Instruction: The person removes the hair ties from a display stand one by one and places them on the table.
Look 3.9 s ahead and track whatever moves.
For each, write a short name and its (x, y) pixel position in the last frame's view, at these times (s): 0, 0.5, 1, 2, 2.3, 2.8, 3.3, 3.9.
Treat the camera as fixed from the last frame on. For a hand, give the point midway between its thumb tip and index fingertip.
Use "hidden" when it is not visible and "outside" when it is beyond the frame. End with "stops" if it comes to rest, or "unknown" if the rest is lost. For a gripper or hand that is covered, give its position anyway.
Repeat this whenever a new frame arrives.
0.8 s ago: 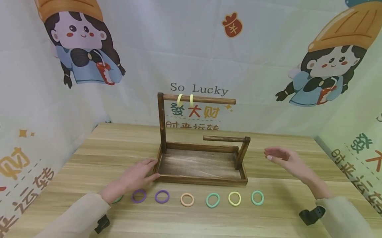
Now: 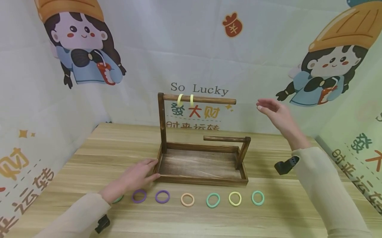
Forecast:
yellow hair tie: (192, 100) (192, 100) (192, 100) (192, 100) (191, 99) (192, 99) (195, 99) (203, 100)
right hand: (248, 104) (232, 91) (209, 90) (187, 97) (185, 100) (185, 101) (189, 102) (195, 102)

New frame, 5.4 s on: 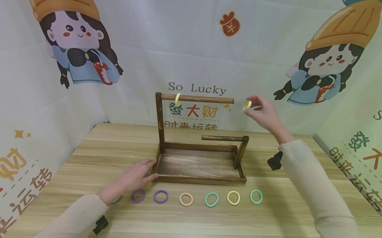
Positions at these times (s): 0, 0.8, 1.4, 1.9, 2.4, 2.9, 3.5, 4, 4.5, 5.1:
yellow hair tie: (247, 106) (266, 133) (277, 163) (275, 183) (273, 190) (277, 194) stops
right hand: (236, 106) (255, 130) (265, 157) (264, 175) (263, 184) (264, 184) (264, 161) (261, 132) (249, 118) (234, 100)

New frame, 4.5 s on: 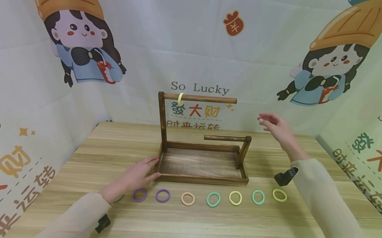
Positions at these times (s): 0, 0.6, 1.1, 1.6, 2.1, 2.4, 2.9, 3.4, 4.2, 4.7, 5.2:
yellow hair tie: (180, 99) (180, 99) (180, 99) (180, 99) (180, 99) (180, 98) (180, 98) (183, 98) (203, 97) (219, 98) (231, 100)
right hand: (252, 118) (237, 100) (219, 93) (193, 92) (179, 94) (176, 97) (175, 99) (177, 99) (196, 99) (209, 100) (220, 101)

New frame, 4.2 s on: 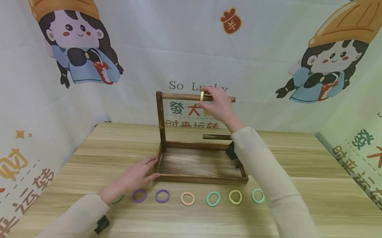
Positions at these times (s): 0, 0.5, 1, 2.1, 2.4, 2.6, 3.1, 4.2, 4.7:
yellow hair tie: (202, 97) (217, 97) (229, 99) (249, 109) (257, 119) (264, 126) (280, 141) (294, 184) hidden
right hand: (194, 98) (207, 99) (218, 100) (238, 109) (246, 118) (251, 124) (269, 138) (281, 177) unknown

